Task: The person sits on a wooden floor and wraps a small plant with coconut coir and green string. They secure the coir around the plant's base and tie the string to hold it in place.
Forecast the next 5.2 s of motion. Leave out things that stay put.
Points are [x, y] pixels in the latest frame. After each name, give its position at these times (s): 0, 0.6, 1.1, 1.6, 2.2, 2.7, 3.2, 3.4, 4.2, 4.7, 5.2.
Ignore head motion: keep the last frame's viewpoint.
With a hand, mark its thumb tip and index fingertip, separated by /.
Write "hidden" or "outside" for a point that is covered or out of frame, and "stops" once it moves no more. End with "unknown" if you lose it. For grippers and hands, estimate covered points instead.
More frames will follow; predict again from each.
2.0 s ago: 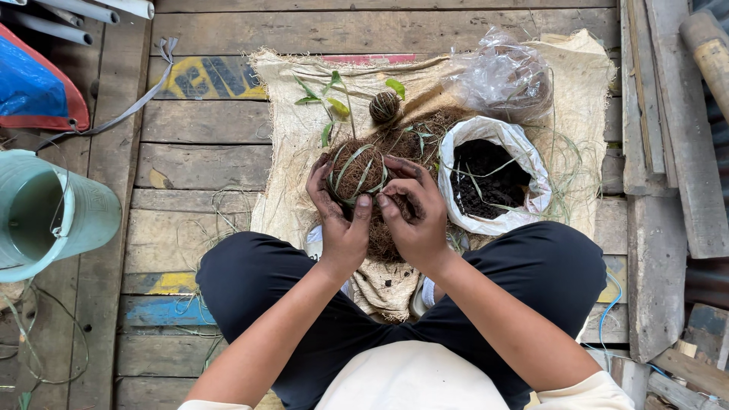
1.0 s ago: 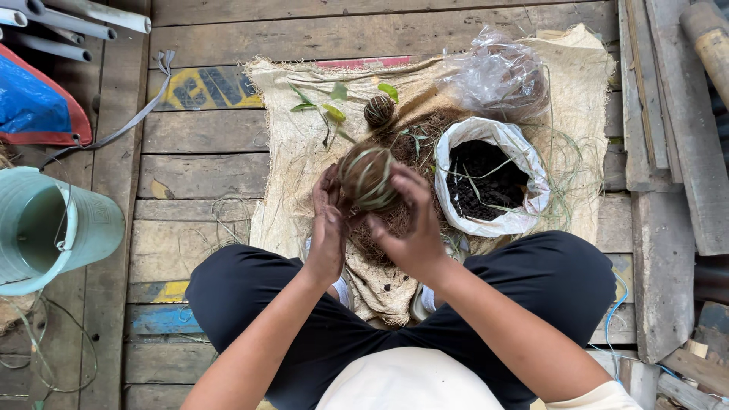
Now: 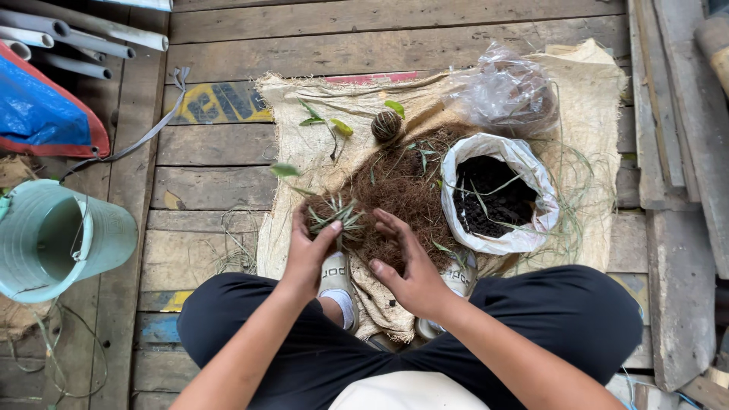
string-wrapped coir ball with plant: [334, 219] [355, 164] [364, 144] [364, 140] [366, 147] stops
small leafy seedling: [326, 126] [326, 126] [326, 126] [326, 126] [326, 126] [326, 128] [332, 127] [337, 135] [402, 134] [411, 169] [464, 170]
left hand: [337, 224]/[315, 200] [367, 181]/[341, 156] [378, 155]/[352, 140] [373, 154]/[345, 136] [344, 171]/[336, 171] [340, 165]/[331, 160] [336, 153]/[333, 150] [339, 155]/[337, 152] [409, 190]/[407, 172] [420, 216]/[408, 186] [367, 211]/[369, 210]
right hand: [372, 265]/[381, 214] [422, 262]/[433, 214] [430, 265]/[441, 230] [425, 270]/[429, 236] [418, 272]/[414, 243] [414, 278]/[410, 250] [414, 268]/[408, 241] [412, 261]/[405, 233] [422, 201]/[425, 188] [425, 196]/[426, 192] [452, 173]/[452, 171]

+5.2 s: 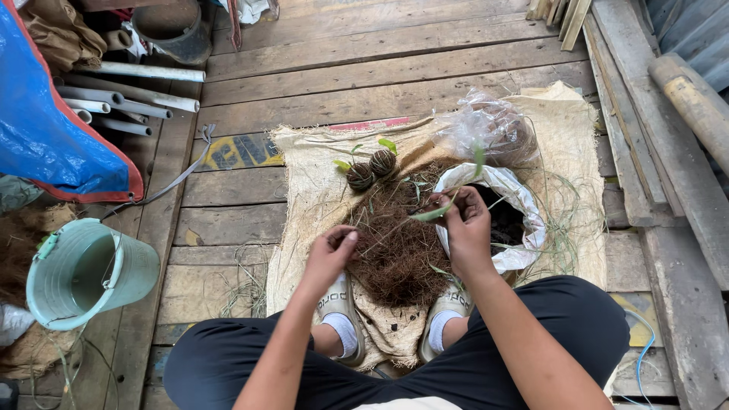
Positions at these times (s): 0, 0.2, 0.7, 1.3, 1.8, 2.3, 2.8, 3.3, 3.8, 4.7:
small leafy seedling: [454, 196] [471, 186] [479, 171] [473, 178] [471, 174] [457, 169] [390, 175] [408, 165] [408, 157] [421, 156]
thin green string strand: [390, 231] [364, 222] hidden hidden hidden hidden hidden hidden hidden hidden
thin green string strand: [497, 202] [497, 202] [497, 202] [497, 202] [497, 202] [497, 202] [497, 202] [497, 202] [489, 216] hidden
left hand: [357, 238]/[360, 236] [313, 216]/[315, 213] [332, 221]/[309, 189] [418, 247]/[402, 253] [393, 238]/[390, 252] [313, 191]/[287, 172] [405, 210]/[417, 206] [416, 195]/[428, 199] [415, 192]/[425, 194] [430, 194]/[437, 190]
right hand: [443, 198]/[443, 196] [455, 194]/[456, 192] [461, 187]/[462, 188] [438, 196]/[442, 194] [442, 196]/[445, 192] [432, 201]/[434, 201] [452, 216]/[454, 191] [493, 236]/[493, 197] [506, 232]/[514, 235] [471, 238]/[498, 205]

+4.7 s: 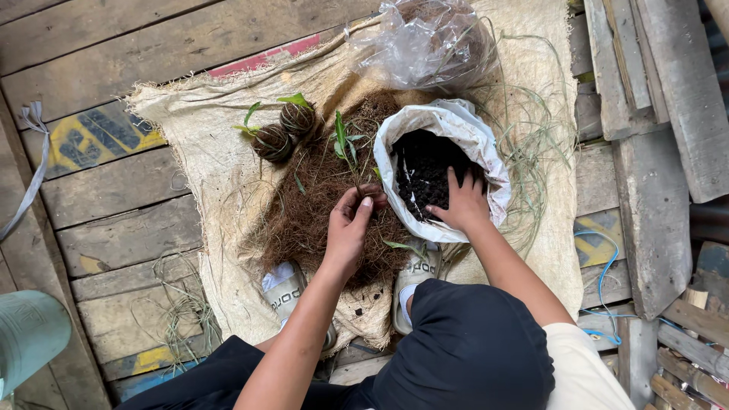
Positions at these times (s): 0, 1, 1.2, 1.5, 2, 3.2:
small leafy seedling: [346, 155] [360, 160] [372, 159] [415, 155] [434, 152] [413, 177]
handful of dark soil: [465, 177] [473, 184] [465, 192] [460, 201] [457, 208] [439, 203]
left hand: [370, 199]/[377, 188] [386, 192]/[396, 186] [408, 188]/[417, 186] [443, 189]/[448, 187] [459, 191]/[457, 191] [410, 180]/[434, 174]
right hand: [429, 209]/[453, 164] [460, 184]/[465, 180] [467, 182]/[469, 180] [471, 182]/[466, 177] [477, 185]/[454, 180] [437, 206]/[437, 190]

